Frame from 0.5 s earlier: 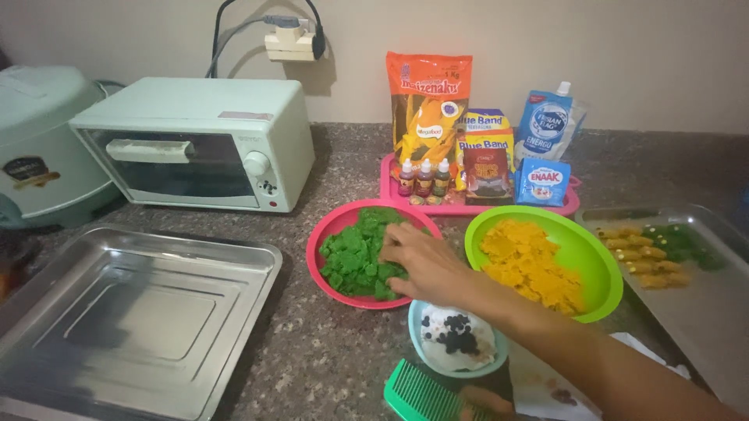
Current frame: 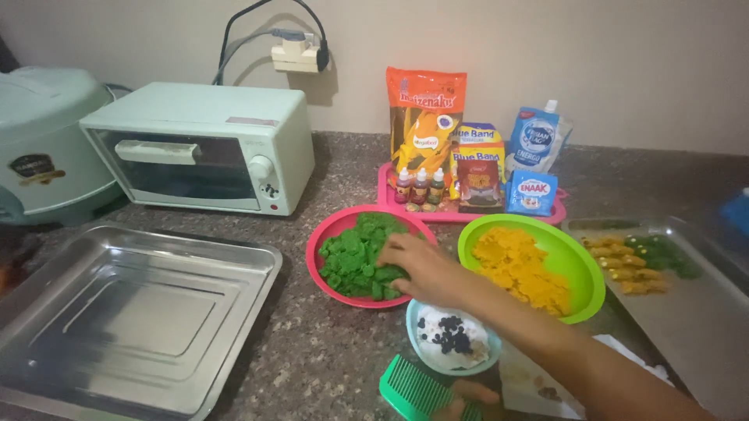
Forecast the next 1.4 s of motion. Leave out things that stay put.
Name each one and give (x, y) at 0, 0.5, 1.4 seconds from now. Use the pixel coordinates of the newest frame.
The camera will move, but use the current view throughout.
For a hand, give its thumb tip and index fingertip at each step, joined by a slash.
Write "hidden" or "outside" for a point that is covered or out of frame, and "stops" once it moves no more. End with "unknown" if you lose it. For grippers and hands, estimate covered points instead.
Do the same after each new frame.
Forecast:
right hand: (395, 286)/(380, 266) (398, 269)/(383, 269) (405, 272)/(391, 270)

